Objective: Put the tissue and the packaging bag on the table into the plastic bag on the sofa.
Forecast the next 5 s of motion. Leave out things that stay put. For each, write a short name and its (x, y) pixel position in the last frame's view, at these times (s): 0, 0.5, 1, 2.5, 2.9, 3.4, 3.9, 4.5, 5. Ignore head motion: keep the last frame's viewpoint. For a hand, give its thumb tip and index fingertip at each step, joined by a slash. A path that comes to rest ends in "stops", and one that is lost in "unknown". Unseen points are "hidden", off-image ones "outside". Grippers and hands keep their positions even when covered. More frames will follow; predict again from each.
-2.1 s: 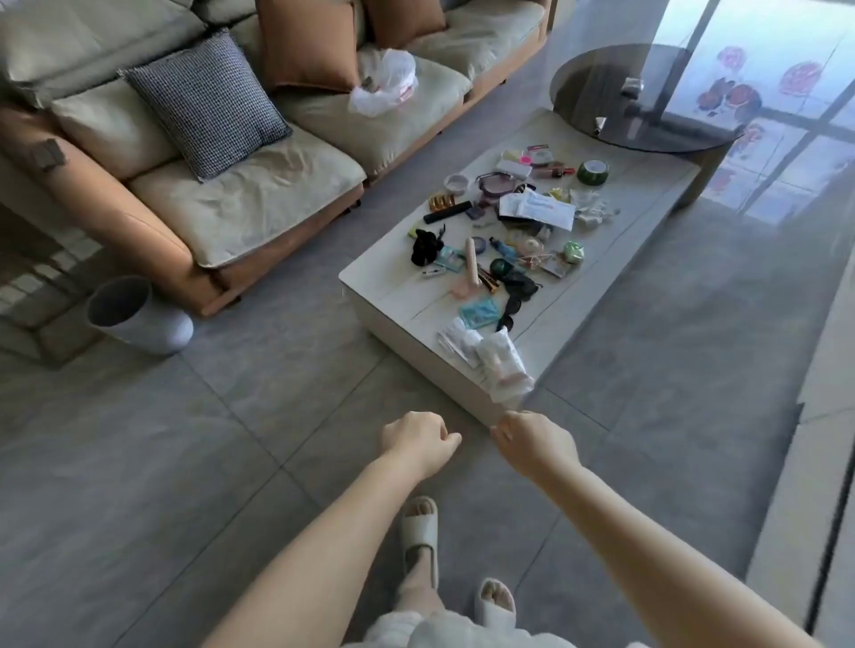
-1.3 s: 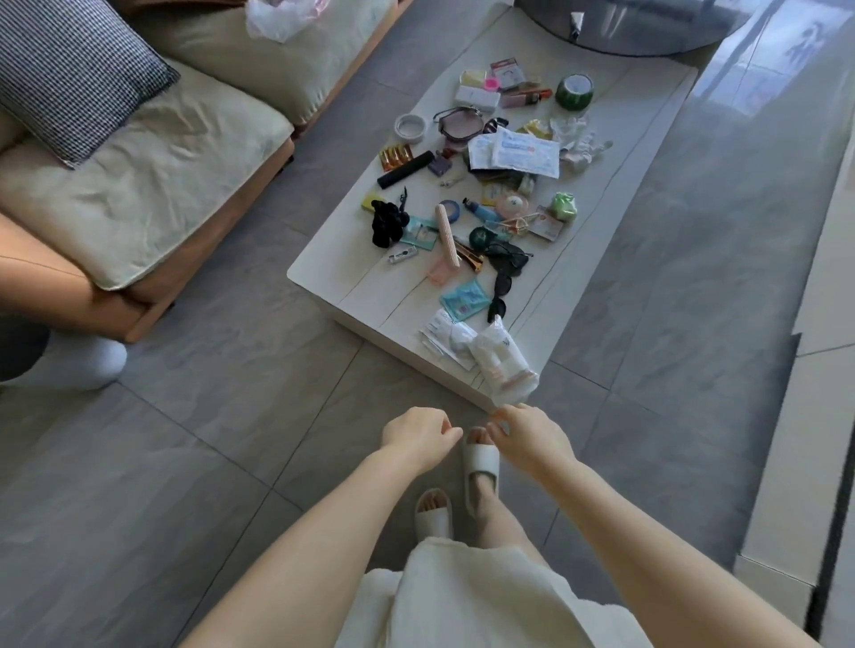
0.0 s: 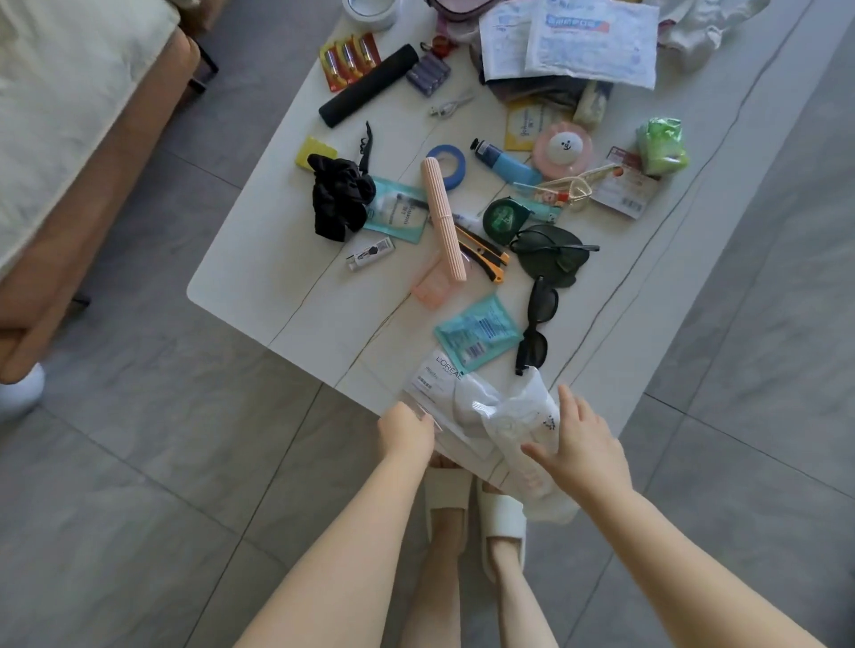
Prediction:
frosted white tissue pack: (526, 441) (529, 442) (533, 439) (173, 313) outside outside outside outside outside
flat white L'Oreal sachet: (445, 398) (447, 396) (454, 398) outside outside outside outside outside outside
left hand: (424, 411)/(408, 412) (432, 420)/(401, 409) (423, 396)/(404, 385) outside outside unknown
right hand: (520, 435)/(560, 379) (524, 435)/(558, 410) (525, 431)/(548, 421) outside/(52, 240) unknown

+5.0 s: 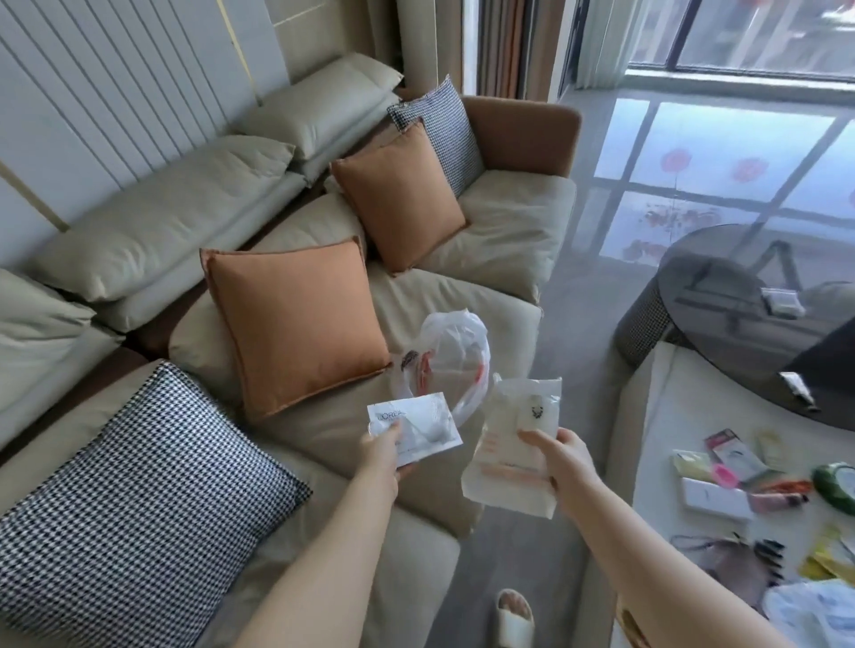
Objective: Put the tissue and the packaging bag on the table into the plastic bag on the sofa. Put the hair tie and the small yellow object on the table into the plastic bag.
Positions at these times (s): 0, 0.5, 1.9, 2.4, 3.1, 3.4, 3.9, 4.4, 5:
frosted white tissue pack: (514, 445) (483, 379) (457, 356) (463, 370) stops
flat white L'Oreal sachet: (415, 428) (415, 365) (422, 380) (422, 382) stops
left hand: (404, 423)/(398, 418) (406, 352)/(408, 354) (426, 374)/(399, 367) (418, 383)/(417, 379) (574, 445)/(557, 447) (649, 535)/(626, 533) outside outside outside
right hand: (518, 435)/(523, 434) (480, 358)/(494, 363) (451, 366)/(443, 356) (483, 374)/(478, 363) (592, 455)/(599, 459) (680, 565)/(686, 573) outside outside outside

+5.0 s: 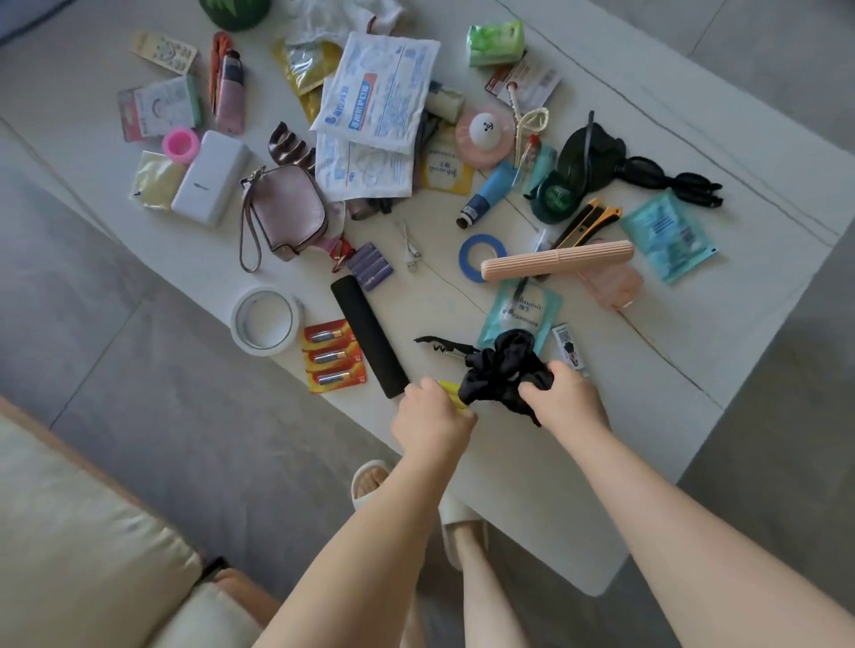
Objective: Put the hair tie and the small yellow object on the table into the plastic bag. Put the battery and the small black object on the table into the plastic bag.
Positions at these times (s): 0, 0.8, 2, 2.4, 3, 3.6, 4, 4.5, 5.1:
black fabric scrunchie: (505, 373) (35, 321) outside outside stops
small yellow battery pack: (452, 393) outside outside outside stops
slim black hair clip: (445, 345) (445, 345) (445, 345) (445, 345) (445, 345) (445, 345) (445, 345) (435, 344) (407, 245)
left hand: (463, 404)/(435, 393) outside outside outside outside (305, 429)/(306, 430) (327, 379)/(324, 378) (339, 361)/(305, 357) (332, 353)/(314, 355)
right hand: (526, 382)/(538, 384) outside/(11, 297) outside outside outside/(1, 461) (441, 380)/(446, 359) (452, 357)/(448, 334) (454, 354)/(447, 334) (400, 251)/(419, 242)

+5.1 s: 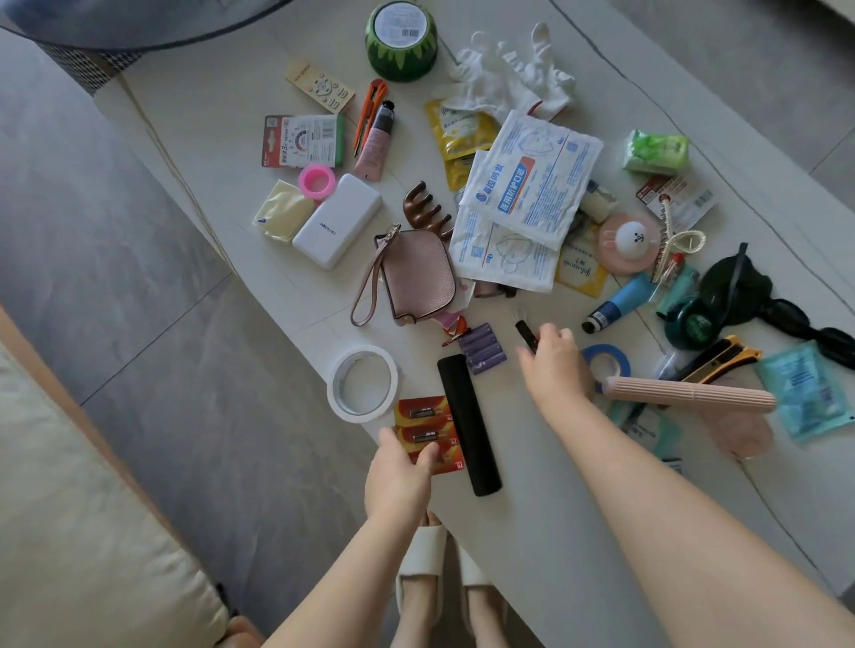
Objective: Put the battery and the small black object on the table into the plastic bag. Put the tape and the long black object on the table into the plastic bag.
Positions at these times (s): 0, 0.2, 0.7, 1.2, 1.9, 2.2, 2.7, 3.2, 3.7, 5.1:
red and yellow battery card: (429, 433) (431, 436) (472, 451) (218, 470) outside outside outside outside outside hidden
slim black hair clip: (529, 338) (520, 329) (560, 347) (280, 386) outside outside hidden hidden hidden hidden
small silver hair clip: hidden hidden hidden (263, 442) outside outside hidden hidden hidden hidden
left hand: (429, 437)/(410, 434) (420, 436)/(410, 433) (445, 443)/(454, 434) (141, 515)/(165, 470) outside outside outside outside outside (382, 428)/(346, 393)
right hand: (522, 343)/(539, 336) (522, 341)/(540, 330) (560, 355)/(563, 366) (254, 438)/(254, 419) outside outside outside outside outside (481, 428)/(498, 401)

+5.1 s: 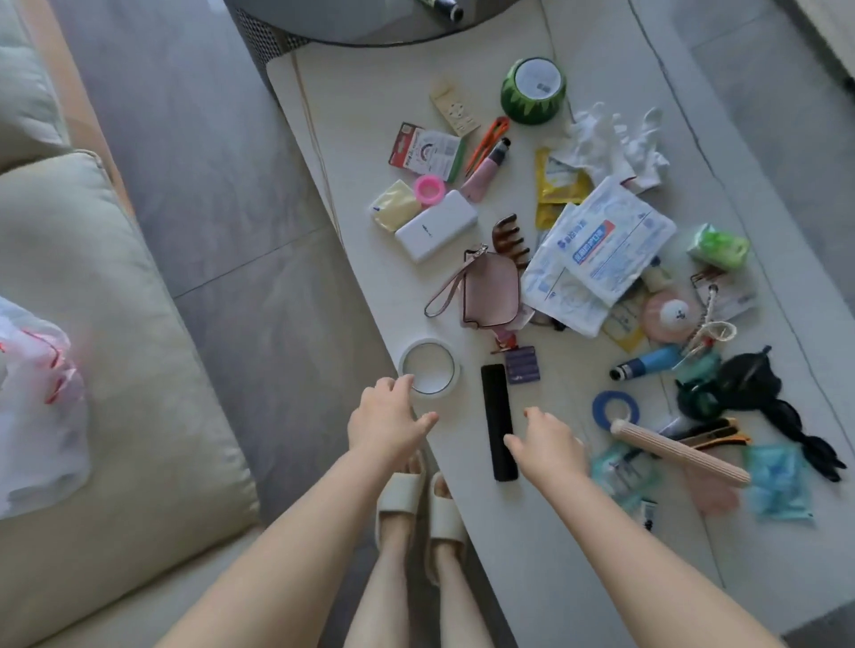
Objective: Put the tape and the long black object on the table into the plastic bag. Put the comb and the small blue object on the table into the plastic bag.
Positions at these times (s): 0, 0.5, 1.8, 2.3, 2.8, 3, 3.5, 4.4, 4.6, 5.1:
white tape roll: (429, 367) (432, 364) outside outside outside outside stops
long black remote control: (500, 422) (496, 418) outside outside outside stops
left hand: (435, 406)/(411, 370) (443, 388)/(426, 329) outside outside outside outside (105, 390)/(120, 373) (629, 540)/(590, 503) (634, 524)/(603, 495) (618, 483)/(604, 463)
right hand: (509, 429)/(526, 412) (485, 422)/(513, 410) outside outside outside outside (151, 367)/(193, 338) (685, 600)/(688, 572) (690, 590)/(692, 569) (637, 539)/(658, 530)

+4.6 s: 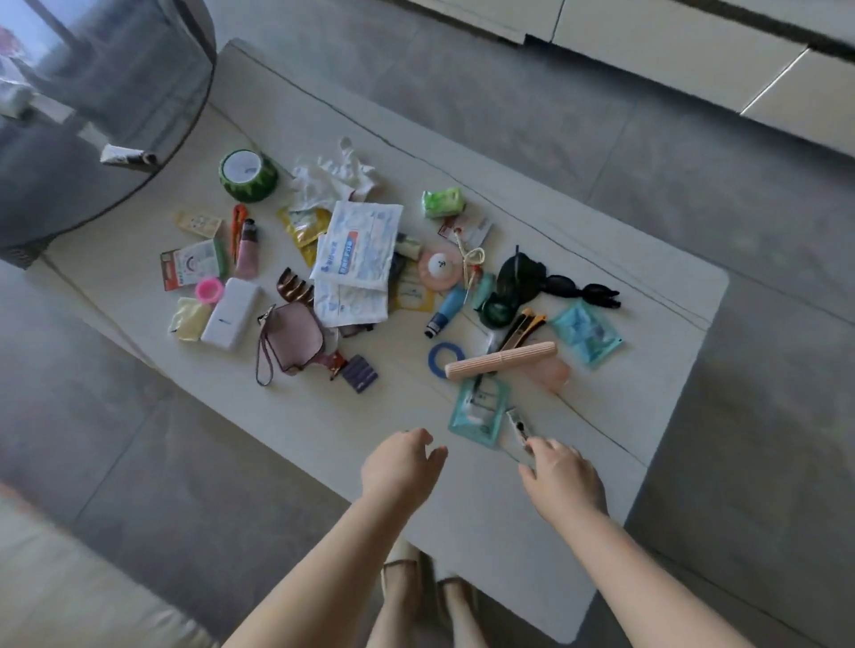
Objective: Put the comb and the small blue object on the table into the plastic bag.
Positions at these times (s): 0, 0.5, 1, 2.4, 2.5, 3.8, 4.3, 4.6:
long pink ribbed case: (501, 361) (501, 361) (502, 359) (344, 386) (303, 402) outside outside outside
small white and black packet: (518, 426) (516, 421) (527, 418) (428, 375) (389, 382) outside outside outside
dark blue pen with clear cap: (481, 374) (481, 374) (481, 374) (396, 359) (350, 372) outside outside hidden
left hand: (446, 436)/(430, 430) (469, 412)/(459, 403) (481, 371)/(470, 342) (361, 404)/(348, 395) (326, 417)/(313, 411) outside outside outside
right hand: (523, 454)/(527, 438) (515, 443)/(525, 424) (524, 412)/(531, 416) (413, 385)/(408, 395) (378, 399)/(367, 406) outside outside outside

